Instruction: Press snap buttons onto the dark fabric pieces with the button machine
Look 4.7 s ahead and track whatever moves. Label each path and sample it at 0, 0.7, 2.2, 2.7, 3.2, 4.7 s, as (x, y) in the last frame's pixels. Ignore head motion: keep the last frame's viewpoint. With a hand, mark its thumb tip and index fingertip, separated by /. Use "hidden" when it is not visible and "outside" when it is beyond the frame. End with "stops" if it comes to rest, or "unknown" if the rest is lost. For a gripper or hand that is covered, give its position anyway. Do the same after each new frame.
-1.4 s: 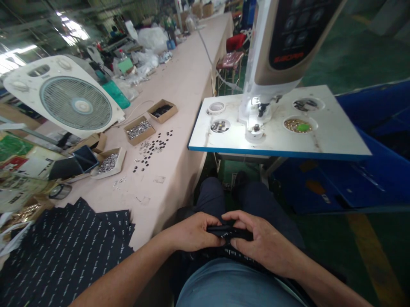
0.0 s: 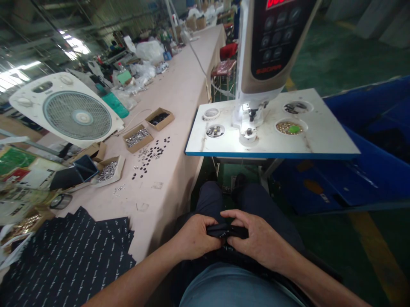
dark printed fabric piece: (225, 240) (227, 239) (227, 250) (227, 250) (226, 253) (224, 255)
left hand: (219, 243)/(217, 242) (224, 240)/(217, 240) (225, 250)/(218, 245) (224, 249)/(222, 241) (224, 249)/(222, 242) (223, 246)/(222, 241)
right hand: (233, 239)/(219, 216) (236, 234)/(221, 213) (230, 243)/(217, 223) (229, 242)/(215, 218) (227, 241)/(215, 220) (224, 236)/(216, 225)

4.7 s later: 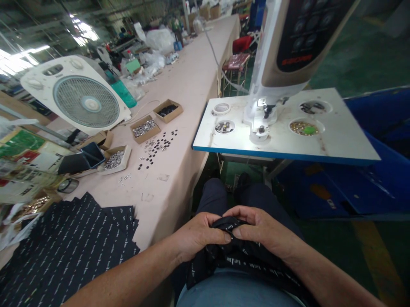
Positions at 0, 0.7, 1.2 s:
dark printed fabric piece: (231, 251) (213, 220) (208, 210)
left hand: (231, 242)/(229, 237) (213, 208)/(211, 207) (205, 196)/(207, 195)
right hand: (233, 233)/(223, 221) (221, 206)/(210, 186) (218, 193)/(199, 178)

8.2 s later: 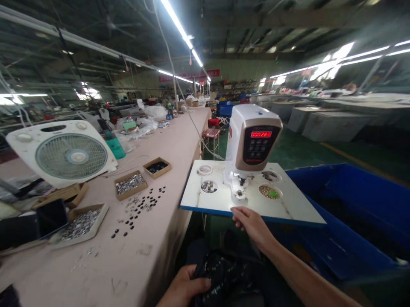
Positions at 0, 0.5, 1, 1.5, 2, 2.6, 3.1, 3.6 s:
dark printed fabric piece: (224, 277) (232, 301) (247, 261) (244, 230) (241, 213) stops
left hand: (213, 280)/(213, 282) (230, 275)/(227, 272) (250, 245)/(247, 244) (247, 210)/(245, 211) (241, 193)/(241, 195) (240, 192)/(239, 194) (242, 191)/(238, 195) (235, 190)/(233, 191)
right hand: (231, 211)/(231, 212) (232, 278)/(234, 270) (252, 233)/(250, 244) (246, 204)/(243, 210) (244, 188)/(242, 190) stops

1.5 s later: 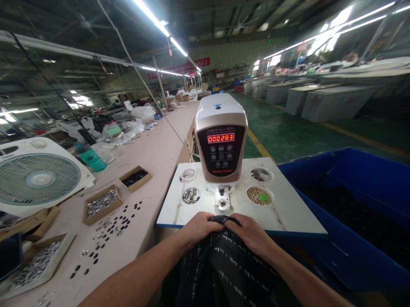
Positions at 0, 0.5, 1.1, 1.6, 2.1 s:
dark printed fabric piece: (221, 256) (223, 228) (223, 225) stops
left hand: (225, 228)/(225, 228) (222, 204)/(223, 205) (222, 201)/(221, 203) (223, 200)/(221, 203) (217, 199)/(216, 198)
right hand: (225, 220)/(224, 226) (225, 197)/(225, 197) stops

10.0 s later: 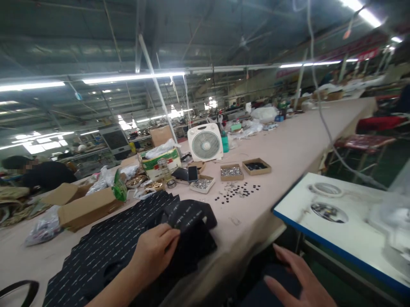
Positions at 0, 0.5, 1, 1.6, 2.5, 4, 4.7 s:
dark printed fabric piece: (173, 243) (253, 280) outside outside outside (287, 296) hidden
left hand: (174, 237)/(178, 236) (249, 280)/(253, 241) (272, 287)/(264, 286) outside/(287, 296) outside (292, 298)/(280, 292) unknown
right hand: (263, 274)/(269, 239) (275, 279)/(270, 281) (321, 291)/(307, 293) outside/(302, 303) (299, 277)/(293, 277) (299, 303)/(294, 295) (236, 206)/(236, 207)

